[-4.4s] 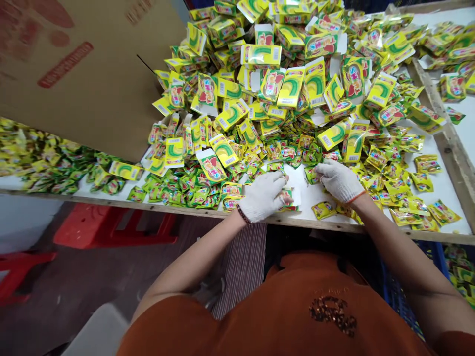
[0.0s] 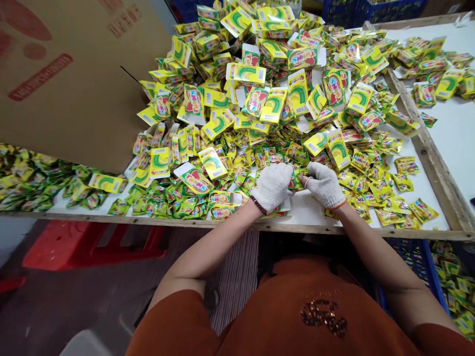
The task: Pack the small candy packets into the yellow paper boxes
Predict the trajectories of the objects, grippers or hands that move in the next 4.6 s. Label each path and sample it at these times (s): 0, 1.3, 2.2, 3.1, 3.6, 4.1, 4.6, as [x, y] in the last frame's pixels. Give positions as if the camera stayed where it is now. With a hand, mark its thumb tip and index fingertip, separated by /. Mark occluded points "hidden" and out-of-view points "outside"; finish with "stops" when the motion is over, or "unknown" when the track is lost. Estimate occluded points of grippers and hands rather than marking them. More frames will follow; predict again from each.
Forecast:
yellow paper candy box: [289, 181] [302, 211] [300, 206] stops
yellow paper candy box: [338, 150] [338, 150] [338, 150] [338, 150] [338, 150] [336, 157] [295, 175]
bunch of yellow candy packets: hidden [323, 189] [321, 178] [331, 175] [343, 164] [344, 166] [322, 169]
left hand: [291, 186]/[288, 172] [316, 220]/[307, 199] [306, 176]/[300, 178] [333, 175]/[318, 176] [337, 160]/[330, 164] [351, 163]/[345, 158] [292, 184]/[291, 166]
right hand: [300, 177]/[312, 180] [326, 187]/[327, 193] [326, 177]/[330, 180] [336, 173]/[336, 172] [343, 159]/[343, 155] [348, 165]/[333, 158] [325, 163]/[329, 158]

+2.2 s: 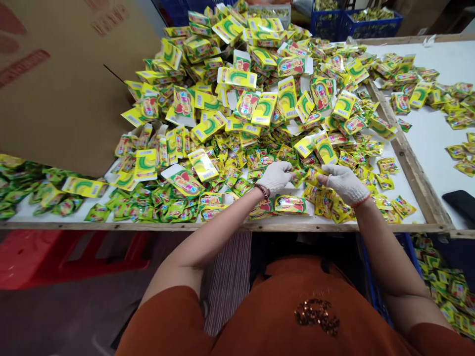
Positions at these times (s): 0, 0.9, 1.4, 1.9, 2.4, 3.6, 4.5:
yellow paper candy box: [326, 151] [326, 151] [326, 151] [323, 157] [286, 176] [289, 181] [275, 188]
bunch of yellow candy packets: [310, 178] [319, 174] [331, 165] [331, 165] [311, 169] [300, 180] hidden
left hand: [297, 176]/[290, 178] [321, 174]/[308, 176] [325, 160]/[318, 165] [336, 162]/[331, 158] [283, 184]/[282, 167] [287, 187]/[287, 173] [285, 153]/[288, 149]
right hand: [315, 177]/[319, 180] [324, 173]/[324, 172] [330, 160]/[331, 156] [334, 164]/[321, 159] [313, 163]/[317, 159] [299, 184]/[294, 183] [318, 169]/[322, 169]

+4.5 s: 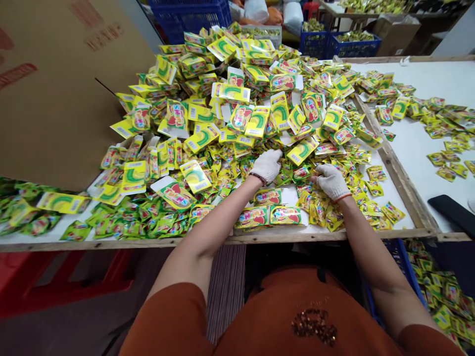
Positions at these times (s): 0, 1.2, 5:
left hand: [279, 163]/[281, 159] [274, 167]/[276, 170] [278, 190]/[280, 180]
right hand: [311, 178]/[315, 178] [305, 173]/[310, 175] [288, 184]/[284, 179]

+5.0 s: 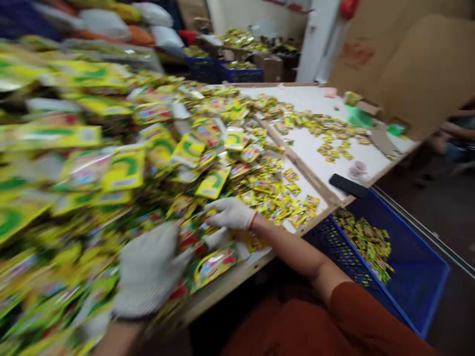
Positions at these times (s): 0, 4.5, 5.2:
yellow paper candy box: [215, 266] [228, 262] [226, 266]
left hand: [192, 243]/[190, 229] [217, 257]/[221, 254] [210, 259]/[217, 256]

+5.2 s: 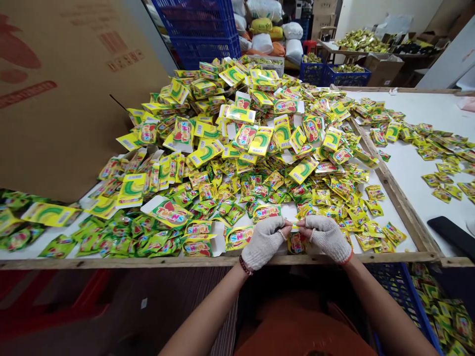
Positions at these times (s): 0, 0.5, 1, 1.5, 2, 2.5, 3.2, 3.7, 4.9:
yellow paper candy box: [266, 212] [266, 212] [266, 212] [266, 212] [266, 212] [266, 212] [266, 212] [266, 212] [278, 220]
yellow paper candy box: hidden hidden [291, 233] [289, 237] [293, 227] [302, 238] [299, 240] [299, 243] hidden
left hand: [290, 227]/[293, 228] [290, 231]/[294, 231] [293, 236]/[293, 225] [288, 228]/[285, 232] [297, 226]/[298, 214] [297, 230]/[299, 228] [295, 227]/[296, 227] [295, 232]/[296, 235] [277, 221]/[279, 214]

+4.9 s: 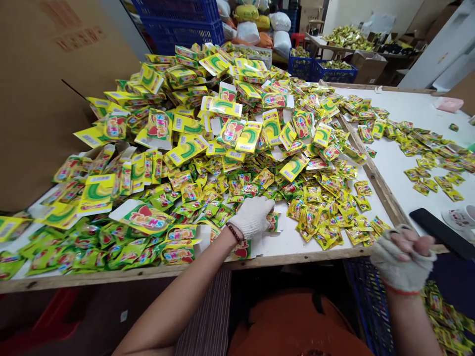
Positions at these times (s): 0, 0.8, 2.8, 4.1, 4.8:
yellow paper candy box: [237, 250] [237, 250] [243, 249] [285, 240] [284, 244]
yellow paper candy box: [270, 222] [289, 237] hidden hidden hidden
left hand: [269, 222]/[270, 214] [287, 230]/[284, 219] [236, 255]/[244, 240] [282, 229]/[282, 224] [280, 239]/[286, 236]
right hand: [412, 234]/[381, 238] [300, 229]/[298, 224] unknown

